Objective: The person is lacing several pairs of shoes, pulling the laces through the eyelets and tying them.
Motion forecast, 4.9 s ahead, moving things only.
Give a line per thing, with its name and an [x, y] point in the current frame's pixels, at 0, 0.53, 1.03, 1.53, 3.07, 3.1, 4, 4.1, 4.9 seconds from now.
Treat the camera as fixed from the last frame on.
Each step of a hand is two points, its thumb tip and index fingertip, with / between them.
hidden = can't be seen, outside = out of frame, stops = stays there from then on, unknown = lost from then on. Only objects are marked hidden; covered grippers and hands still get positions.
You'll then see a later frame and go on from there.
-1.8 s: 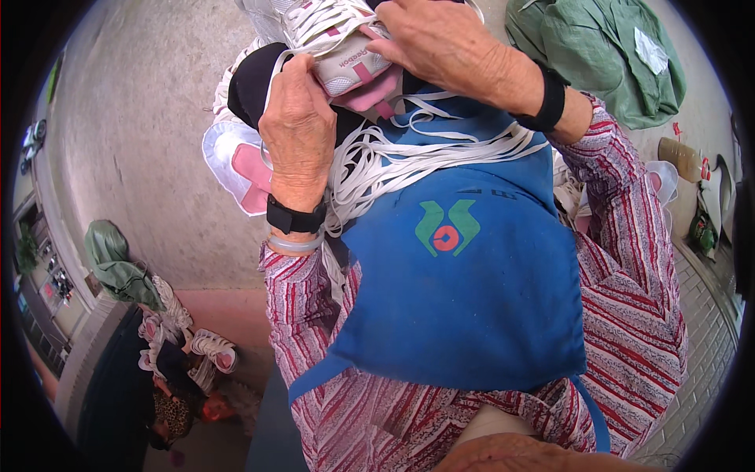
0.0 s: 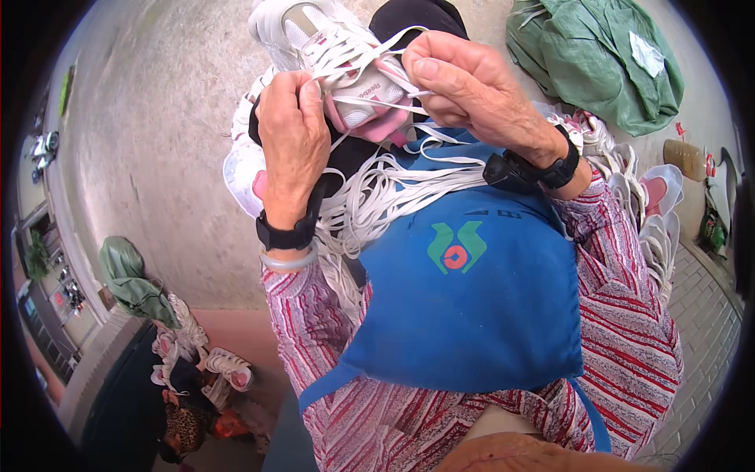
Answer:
white and pink sneaker upper: [352, 80] [347, 52] [354, 64] [340, 68] [344, 86] [343, 87] [343, 88] [341, 91] [351, 85]
flat white shoelace: [348, 59] [355, 47] [345, 55] [343, 50] [327, 59] [326, 61] [327, 63] [325, 66] [337, 60]
left hand: [321, 81]/[314, 82] [357, 87]/[344, 85] [290, 27]/[298, 44] [324, 14]/[322, 15] [455, 178]/[444, 188] [453, 179]/[444, 190] [489, 173]/[489, 191] [477, 179]/[482, 199] [255, 52]/[284, 42]
right hand: [416, 64]/[399, 87] [419, 77]/[415, 93] [485, 101]/[484, 118] [442, 199]/[441, 195] [391, 101]/[395, 100] [398, 85]/[399, 85] [386, 99]/[375, 128] [375, 104]/[358, 134] outside

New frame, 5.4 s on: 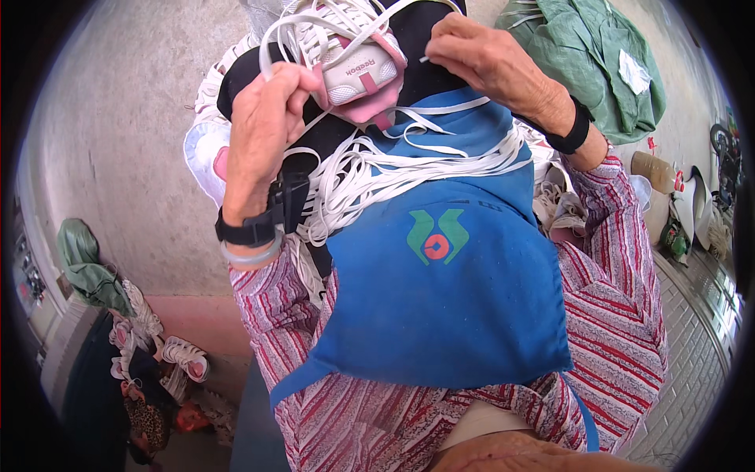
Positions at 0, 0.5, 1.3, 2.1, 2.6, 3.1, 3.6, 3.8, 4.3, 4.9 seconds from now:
white and pink sneaker upper: [349, 57] [351, 54] [347, 62] [358, 51] [345, 35] [349, 17] [365, 47] [364, 43] [359, 49] [200, 166]
flat white shoelace: [334, 26] [333, 20] [336, 32] [345, 24] [345, 22] [352, 16] [354, 28] [360, 24] [352, 30] hidden
left hand: [298, 67]/[320, 85] [319, 60]/[333, 58] [294, 91]/[293, 81] [319, 70]/[307, 67] [321, 76]/[320, 78] [325, 68]/[324, 79] [334, 85]/[329, 105] [403, 127]/[394, 103] [414, 127]/[402, 94] [180, 219]/[188, 197]
right hand: [441, 59]/[426, 46] [407, 48]/[405, 44] [396, 59]/[388, 39] outside [358, 80]/[356, 70] [349, 85]/[348, 74] outside outside [420, 1]/[405, 0] [381, 48]/[374, 21]

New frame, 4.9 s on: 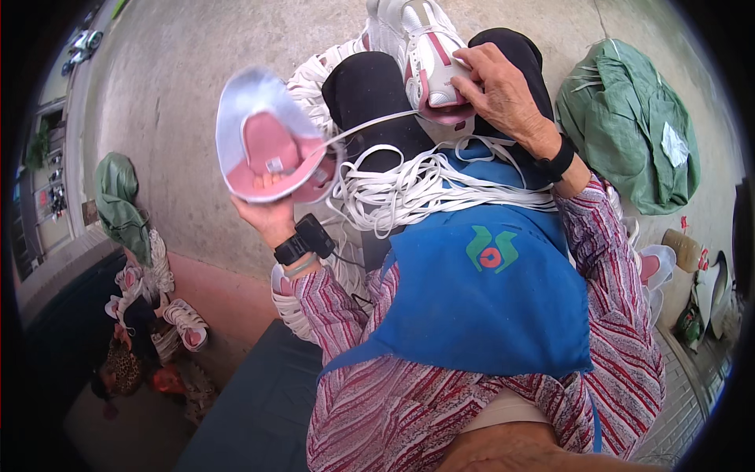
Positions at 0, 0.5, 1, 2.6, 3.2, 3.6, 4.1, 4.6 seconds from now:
white and pink sneaker upper: [271, 139] [299, 132] stops
flat white shoelace: hidden hidden hidden [547, 113] [166, 83] [322, 91] [419, 70] [408, 72]
left hand: [238, 177]/[252, 161] [387, 115]/[377, 92] [411, 112]/[422, 57] [529, 148]/[522, 142] [86, 184]/[94, 200] [40, 244]/[47, 245] [342, 114]/[336, 110] [368, 142]/[359, 130]
right hand: [458, 80]/[456, 56] [471, 60]/[471, 52] [449, 64]/[454, 51] unknown

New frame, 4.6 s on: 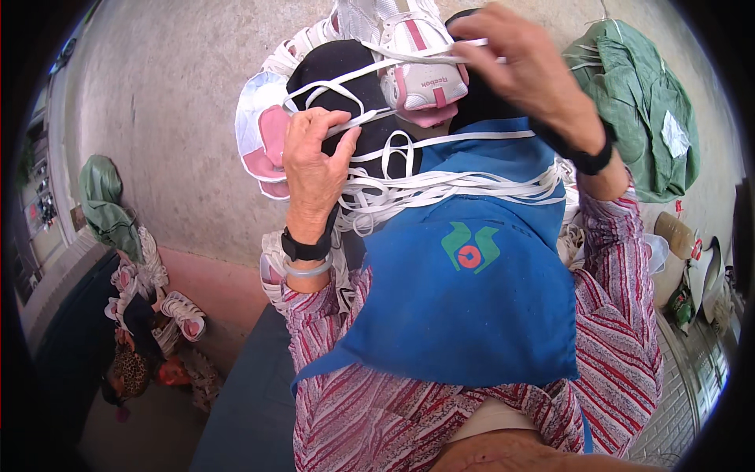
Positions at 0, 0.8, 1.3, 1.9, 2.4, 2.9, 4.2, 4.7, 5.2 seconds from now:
white and pink sneaker upper: [422, 59] [419, 56] [394, 68] [406, 74] [414, 77] [419, 79] [416, 82] [411, 85] [417, 78]
flat white shoelace: [395, 59] [416, 58] [394, 70] [399, 75] [410, 81] [417, 80] [408, 91] [396, 93] [405, 88]
left hand: [354, 133]/[345, 120] [420, 104]/[404, 68] [400, 120]/[373, 88] [320, 77]/[325, 63] [378, 54]/[369, 61] [395, 59]/[379, 64] [389, 74]/[375, 77] [382, 74]/[367, 77] [383, 72]/[376, 66]
right hand: [455, 49]/[456, 36] [471, 45]/[460, 35] [444, 64]/[452, 66] [436, 49]/[441, 46] [423, 48]/[433, 48] [438, 55]/[439, 43] [411, 54]/[413, 53] [395, 63]/[397, 57] [421, 43]/[418, 31]

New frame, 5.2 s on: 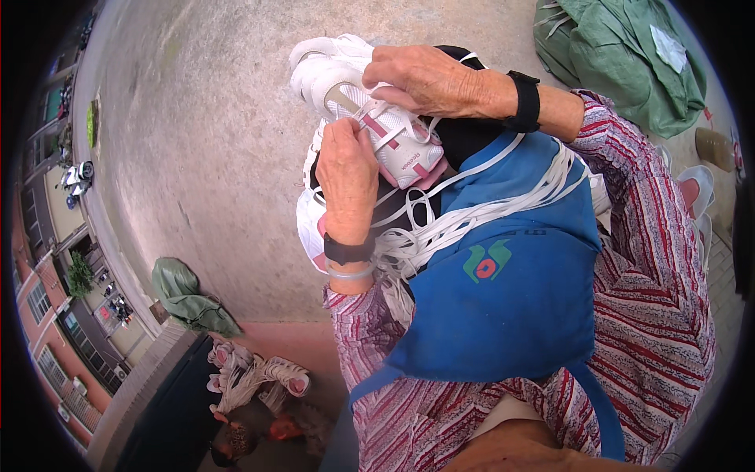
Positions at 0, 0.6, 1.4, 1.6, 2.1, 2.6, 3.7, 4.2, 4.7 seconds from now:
white and pink sneaker upper: [383, 132] [366, 155] [366, 155] [366, 155] [382, 133] [389, 144] [390, 125] [390, 125] [398, 121]
flat white shoelace: [387, 137] [341, 166] [334, 158] [316, 166] [276, 251] [271, 272] [363, 130] [369, 111] [382, 108]
left hand: [365, 130]/[356, 129] [315, 151]/[309, 139] [334, 153]/[348, 146] [274, 185]/[287, 176] [186, 469]/outside [199, 463]/[202, 460] [314, 202]/[324, 186] [324, 165]/[322, 147] [353, 134]/[358, 138]
right hand: [377, 94]/[371, 84] [341, 174]/[336, 170] [310, 151]/[304, 142] [300, 126]/[297, 126] [358, 108]/[355, 104] [353, 142]/[345, 134] [440, 12]/[415, 19] [428, 48]/[406, 41] [395, 80]/[396, 75]

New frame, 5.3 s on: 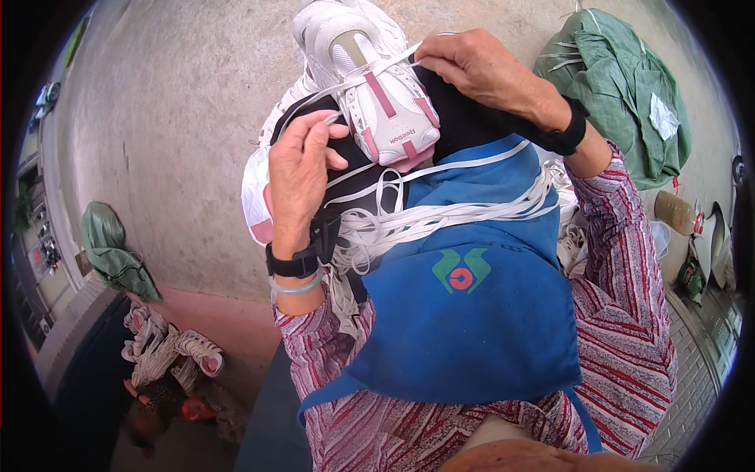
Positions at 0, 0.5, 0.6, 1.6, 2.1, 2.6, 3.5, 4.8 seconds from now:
flat white shoelace: [363, 76] [363, 75] [363, 75] [362, 72] [362, 73] [364, 72] [358, 73] [352, 63]
left hand: [319, 118]/[326, 113] [329, 101]/[329, 109] [326, 95]/[326, 105] [338, 77]/[326, 81] [343, 75]/[333, 82] [340, 80]/[336, 86] [346, 88]/[332, 75] [346, 91]/[332, 66]
right hand: [422, 60]/[419, 56] [395, 55]/[398, 51] [394, 54]/[398, 49] [392, 58]/[405, 54] [397, 57]/[407, 50] [398, 56]/[406, 51] [400, 73]/[399, 49] [385, 54]/[396, 57]

